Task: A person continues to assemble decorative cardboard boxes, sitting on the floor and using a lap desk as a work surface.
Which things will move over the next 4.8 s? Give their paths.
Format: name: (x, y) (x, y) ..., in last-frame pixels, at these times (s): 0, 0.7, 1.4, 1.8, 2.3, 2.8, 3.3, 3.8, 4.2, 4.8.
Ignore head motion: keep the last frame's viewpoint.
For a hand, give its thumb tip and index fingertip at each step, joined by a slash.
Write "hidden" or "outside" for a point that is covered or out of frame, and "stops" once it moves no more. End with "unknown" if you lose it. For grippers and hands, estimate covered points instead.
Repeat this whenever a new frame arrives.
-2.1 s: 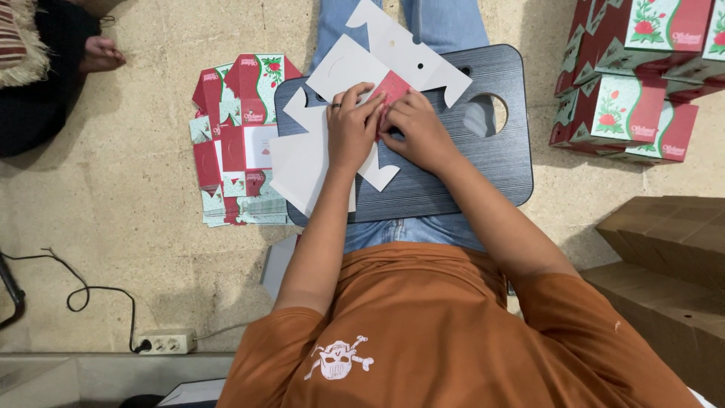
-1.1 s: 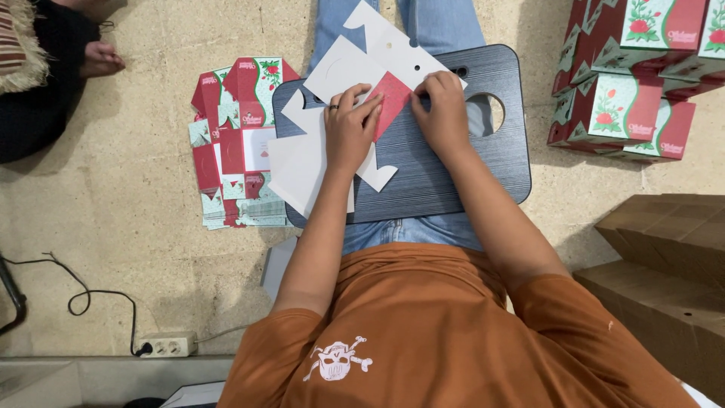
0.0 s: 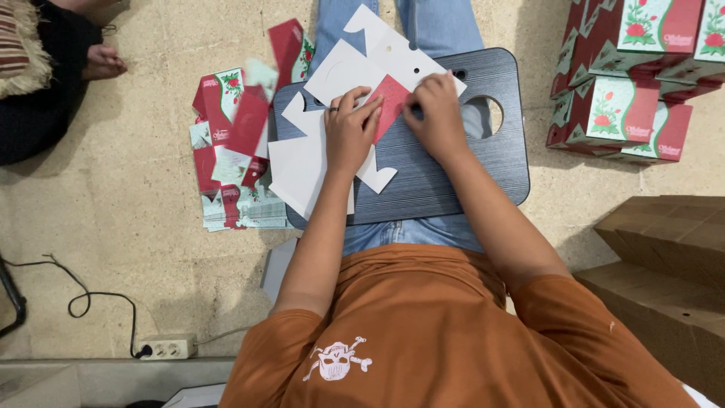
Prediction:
right hand: (402, 107)/(409, 106) (402, 108)/(408, 105) (400, 107)/(408, 106) (421, 92)/(424, 95) (399, 109)/(407, 110) (411, 99)/(417, 101) (391, 118)/(397, 115) (402, 108)/(409, 104) (400, 111)/(405, 107) (389, 119)/(397, 117)

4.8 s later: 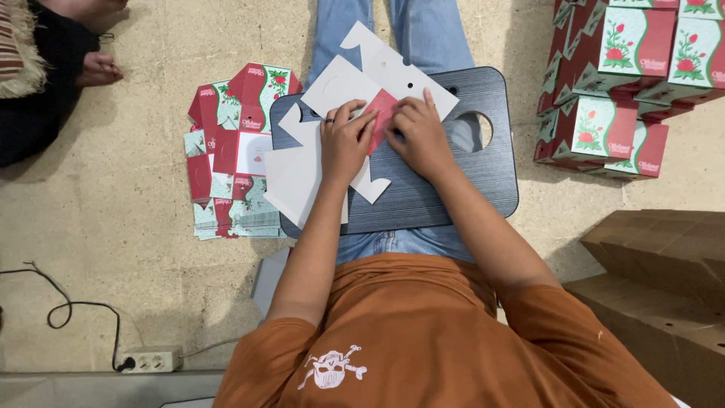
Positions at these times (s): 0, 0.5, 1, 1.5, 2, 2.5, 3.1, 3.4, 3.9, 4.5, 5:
red and white cardboard box blank: (347, 122) (347, 124) (336, 128) (358, 116) (364, 134) (359, 119) (372, 113) (372, 123) (379, 104) stops
left hand: (373, 122)/(379, 111) (384, 130)/(367, 106) (374, 149)/(370, 128) (346, 168)/(356, 164) (366, 181)/(377, 162) (398, 131)/(370, 122) (386, 142)/(366, 97) (379, 152)/(384, 118) (383, 134)/(386, 110) (377, 129)/(380, 114) (378, 127)/(380, 113)
right hand: (385, 130)/(392, 128) (397, 122)/(405, 123) (509, 101)/(487, 106) (512, 79)/(490, 63) (491, 78)/(441, 74) (438, 119)/(394, 120) (456, 99)/(442, 93) (420, 114)/(416, 103) (407, 120)/(409, 111) (379, 155)/(384, 151) (404, 123)/(409, 124)

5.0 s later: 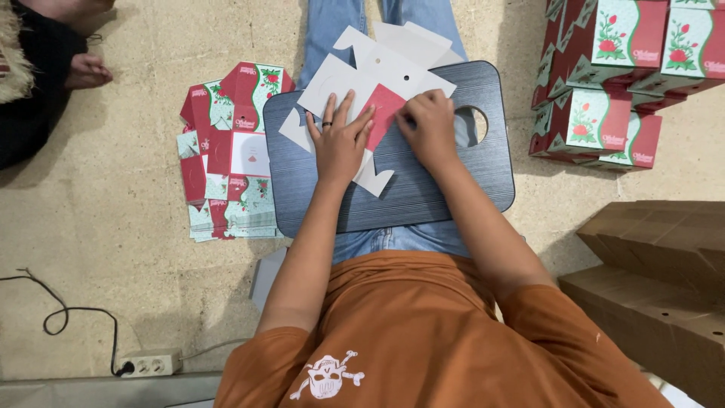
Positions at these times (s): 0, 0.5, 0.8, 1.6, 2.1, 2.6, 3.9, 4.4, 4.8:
right hand: (399, 118)/(403, 118) (405, 108)/(407, 109) (406, 104)/(408, 106) (377, 148)/(385, 148) (390, 127)/(397, 126) (383, 142)/(389, 143) (388, 135)/(394, 134) (380, 147)/(384, 144) (393, 126)/(396, 124)

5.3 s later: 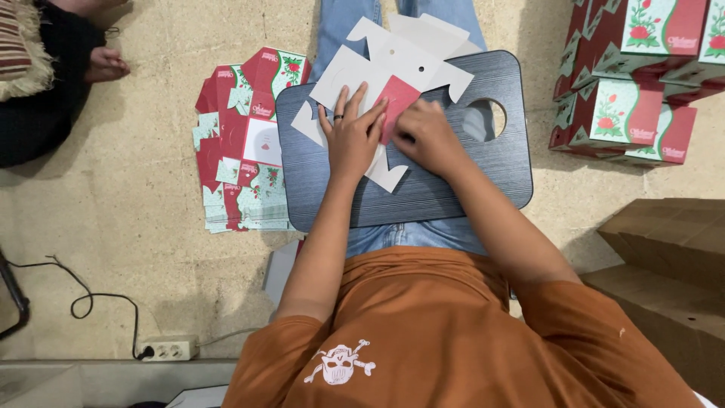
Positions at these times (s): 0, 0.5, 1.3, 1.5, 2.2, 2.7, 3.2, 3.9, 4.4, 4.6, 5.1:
red and white cardboard box blank: (384, 90) (383, 90) (383, 91) (383, 92) (369, 103) (366, 103) stops
left hand: (385, 116)/(387, 100) (383, 116)/(387, 100) (381, 118)/(384, 103) (376, 128)/(379, 119) (390, 132)/(367, 111) (393, 116)/(404, 103) stops
right hand: (393, 137)/(399, 137) (389, 136)/(396, 137) (414, 104)/(419, 105) (460, 84)/(460, 84) (450, 96)/(445, 81) (417, 107)/(409, 104) (405, 122)/(402, 122) (411, 117)/(411, 114) (401, 127)/(400, 126) (395, 133)/(395, 133) (417, 113)/(417, 111)

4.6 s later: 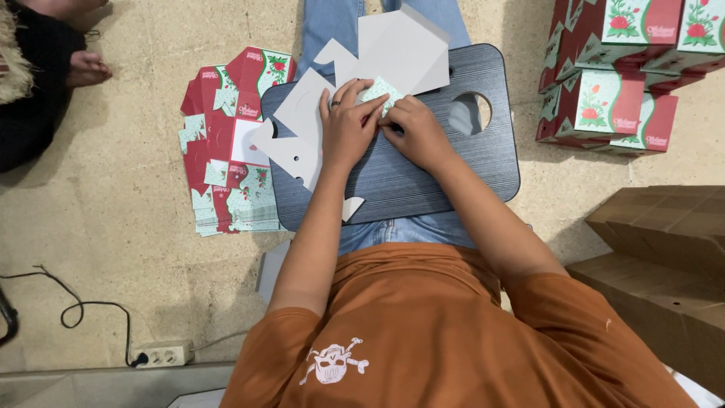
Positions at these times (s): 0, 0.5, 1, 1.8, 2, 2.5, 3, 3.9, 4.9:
red and white cardboard box blank: (349, 97) (350, 98) (351, 97) (352, 99) (352, 103) (352, 107) (350, 107) (342, 113) (335, 111)
left hand: (382, 108)/(390, 97) (383, 108)/(391, 97) (383, 107)/(391, 96) (395, 116)/(392, 99) (392, 130)/(393, 108) (399, 121)/(390, 79) (424, 127)/(402, 74) (395, 107)/(404, 88) (386, 100)/(396, 84)
right hand: (383, 126)/(383, 126) (406, 105)/(405, 104) (509, 151)/(513, 146) (530, 178)/(528, 170) (481, 143)/(480, 135) (445, 114)/(438, 108) (460, 90)/(460, 65) (415, 93)/(414, 91) (412, 89)/(411, 86)

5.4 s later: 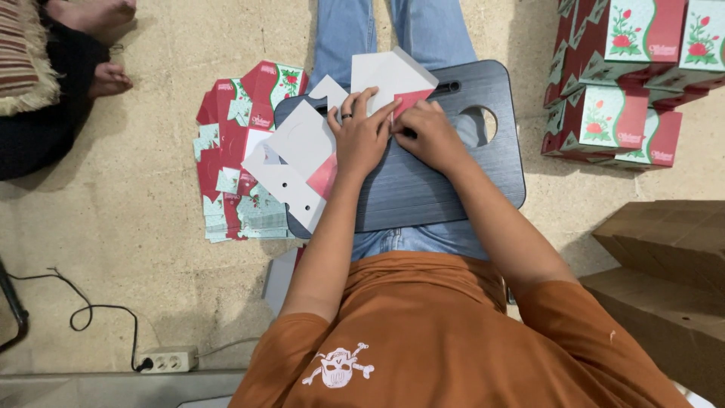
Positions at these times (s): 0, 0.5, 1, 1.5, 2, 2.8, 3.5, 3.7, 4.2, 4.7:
red and white cardboard box blank: (340, 129) (341, 129) (341, 129) (340, 132) (336, 135) (326, 121) (323, 131) (322, 126) (317, 114) (332, 117)
left hand: (388, 119)/(400, 103) (386, 120)/(400, 105) (386, 122)/(401, 105) (387, 122)/(400, 106) (392, 137)/(399, 119) (395, 119)/(395, 90) (405, 134)/(410, 106) (404, 140)/(412, 111) (403, 126)/(407, 111) (401, 126)/(408, 110)
right hand: (397, 138)/(397, 133) (420, 108)/(420, 105) (429, 99)/(429, 97) (404, 126)/(406, 123) (431, 93)/(435, 80) (417, 112)/(413, 104) (415, 111)/(417, 105) (416, 109)/(417, 105) (613, 338)/(536, 305) (615, 382)/(590, 375)

